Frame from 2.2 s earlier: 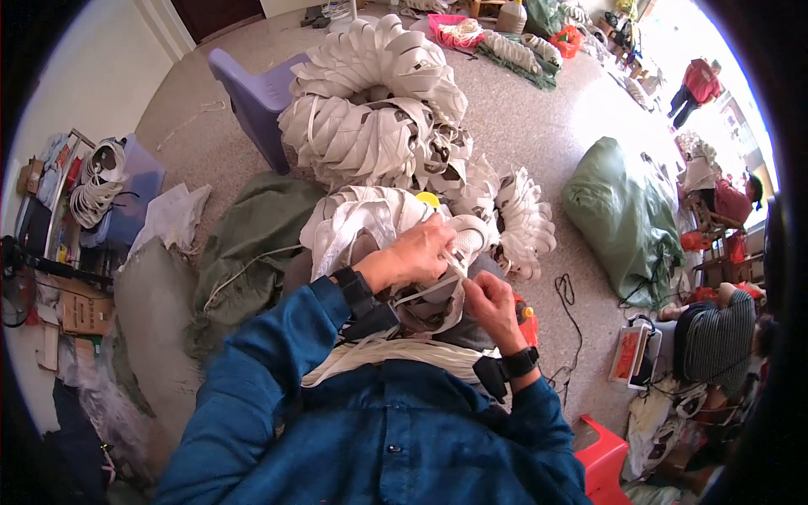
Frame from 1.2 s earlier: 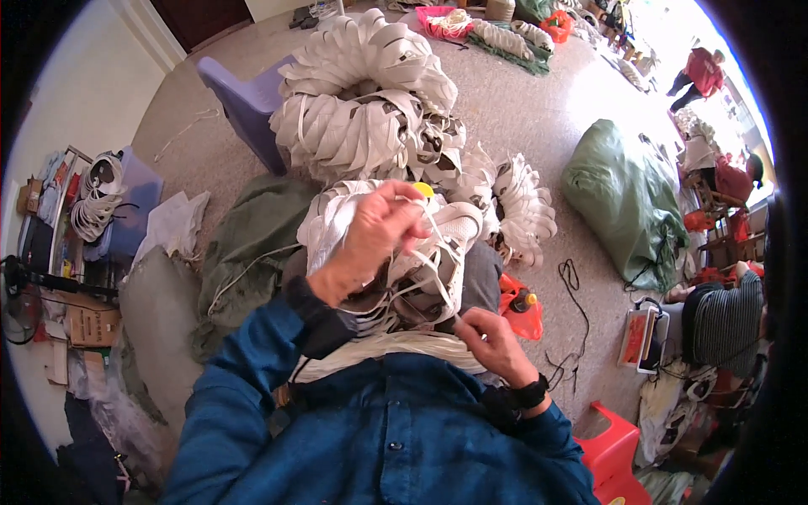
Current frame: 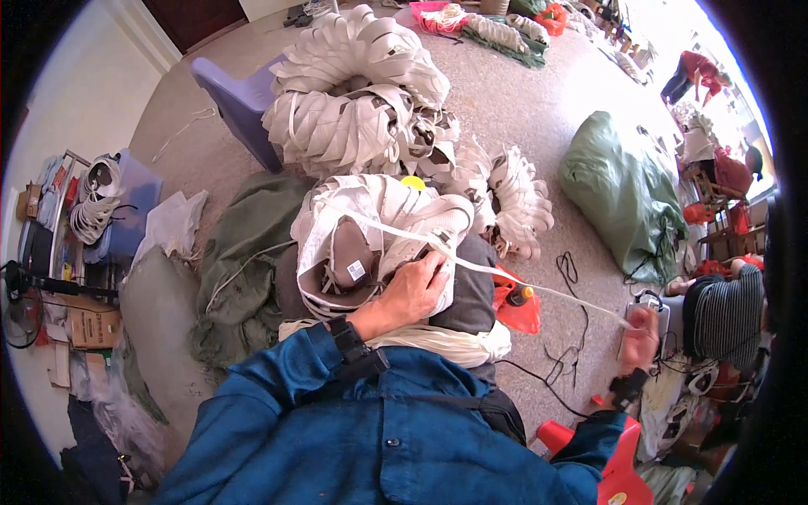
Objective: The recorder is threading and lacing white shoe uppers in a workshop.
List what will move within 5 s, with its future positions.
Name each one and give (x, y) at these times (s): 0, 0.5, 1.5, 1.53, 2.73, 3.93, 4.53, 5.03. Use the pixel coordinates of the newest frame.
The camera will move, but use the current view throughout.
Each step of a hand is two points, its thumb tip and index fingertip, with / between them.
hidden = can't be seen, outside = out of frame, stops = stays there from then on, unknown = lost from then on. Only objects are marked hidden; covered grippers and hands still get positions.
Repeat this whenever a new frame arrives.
white shoelace: (457, 259) (436, 250) (432, 248) (427, 247) (412, 261) (445, 250) (443, 246) (433, 246)
left hand: (439, 272)/(434, 265) (443, 277)/(439, 264) (397, 247)/(402, 254) (373, 234)/(379, 246) (283, 289)/(288, 285) (402, 254)/(412, 246) (420, 235)/(416, 235) (416, 252)/(410, 246)
right hand: (642, 337)/(637, 330) (453, 271)/(449, 276) (444, 281)/(455, 260) (447, 280)/(457, 259) (443, 277)/(453, 266) (545, 249)/(537, 243) (524, 271)/(525, 265) (438, 265)/(434, 257)

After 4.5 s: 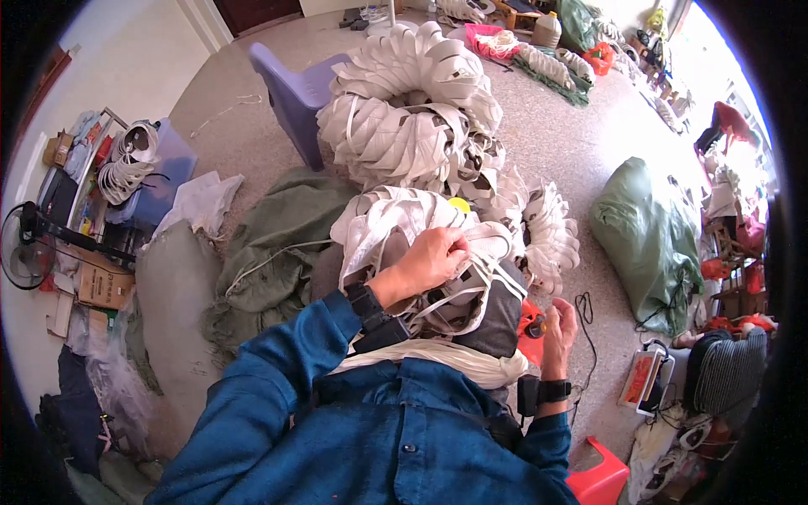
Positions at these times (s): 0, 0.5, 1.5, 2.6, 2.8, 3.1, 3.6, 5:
left hand: (466, 256)/(461, 255) (459, 271)/(454, 264) (467, 258)/(464, 251) (460, 267)/(463, 264) (473, 263)/(473, 258) (488, 255)/(491, 247) (465, 271)/(474, 252) (455, 289)/(463, 286)
right hand: (552, 307)/(553, 301) (478, 288)/(476, 279) (553, 341)/(555, 338) (487, 290)/(492, 299) (487, 289)/(491, 299) (480, 288)/(489, 299) (487, 300)/(493, 307) (489, 297)/(487, 298)

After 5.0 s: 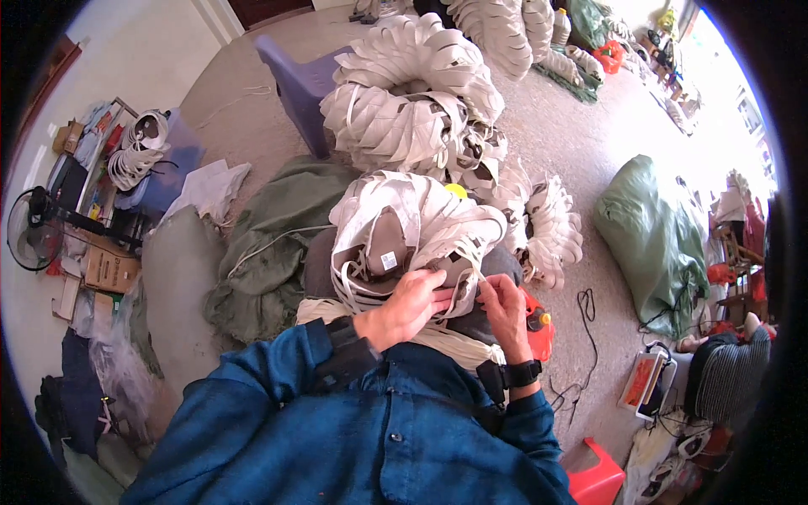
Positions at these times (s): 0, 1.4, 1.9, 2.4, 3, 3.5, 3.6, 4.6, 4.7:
white shoelace: (470, 263) (473, 266) (436, 239) (460, 258) (484, 280) (456, 255) (474, 248) (457, 254) (457, 254)
left hand: (448, 272)/(457, 270) (464, 280)/(473, 270) (467, 263)/(473, 263) (463, 301)/(476, 279) (469, 273)/(474, 267) (462, 273)/(474, 269) (465, 274)/(476, 270) (467, 279)/(472, 266) (468, 281)/(472, 267)
right hand: (483, 283)/(482, 285) (480, 284)/(480, 288) (462, 223)/(449, 233) (475, 276)/(479, 285) (526, 340)/(526, 347) (517, 223)/(512, 233) (493, 254)/(494, 261) (473, 264)/(477, 262) (472, 267)/(476, 267)

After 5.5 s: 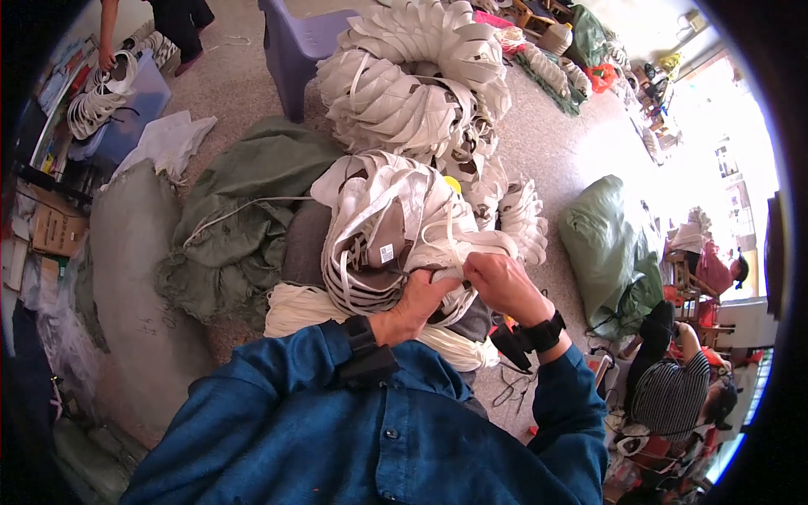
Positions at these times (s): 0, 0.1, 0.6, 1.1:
white shoelace: (454, 252) (458, 257) (461, 261) (466, 268)
right hand: (470, 271)/(473, 269) (481, 270)/(484, 272) (474, 292)/(474, 290) (476, 298)/(478, 303)

